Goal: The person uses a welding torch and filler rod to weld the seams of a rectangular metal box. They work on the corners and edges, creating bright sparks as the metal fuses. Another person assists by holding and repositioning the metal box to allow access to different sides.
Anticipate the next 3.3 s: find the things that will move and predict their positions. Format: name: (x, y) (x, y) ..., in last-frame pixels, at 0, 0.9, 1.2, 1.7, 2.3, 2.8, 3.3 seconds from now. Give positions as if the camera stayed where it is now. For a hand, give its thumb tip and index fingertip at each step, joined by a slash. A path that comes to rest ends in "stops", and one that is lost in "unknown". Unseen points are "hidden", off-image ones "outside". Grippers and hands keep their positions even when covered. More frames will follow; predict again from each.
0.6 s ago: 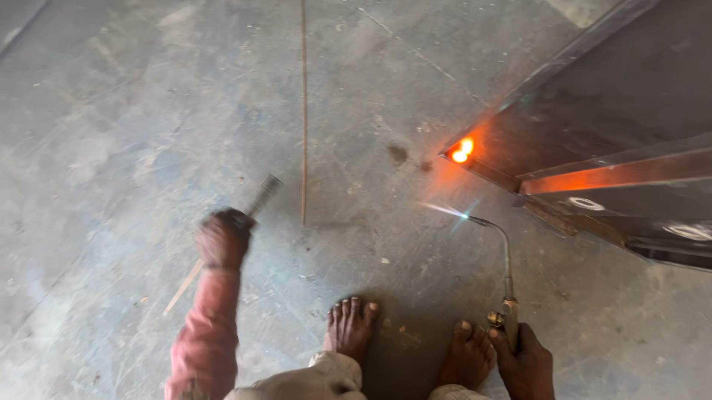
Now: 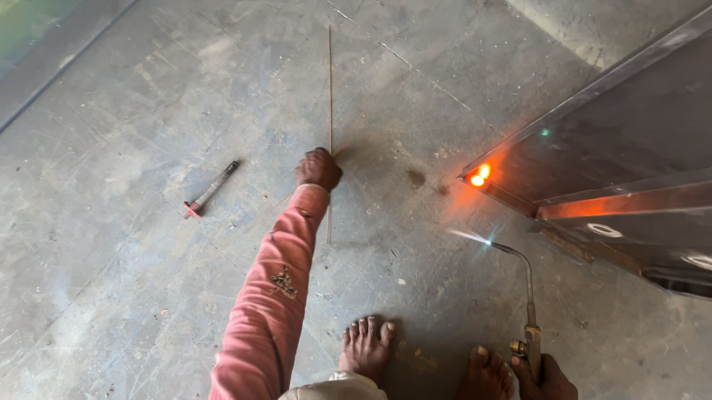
gas welding torch: (531, 306) (517, 323) (512, 329) (515, 305) (535, 281) (512, 255) (556, 214)
thin copper filler rods: (330, 136) (254, 124) (187, 139) (223, 219) (259, 300) (269, 300) (279, 304)
left hand: (329, 161)/(319, 156) (239, 144)/(228, 145) (319, 200)/(304, 199) (392, 320)/(374, 310) (372, 325)/(361, 320) (289, 341)/(282, 341) (252, 345)/(249, 345)

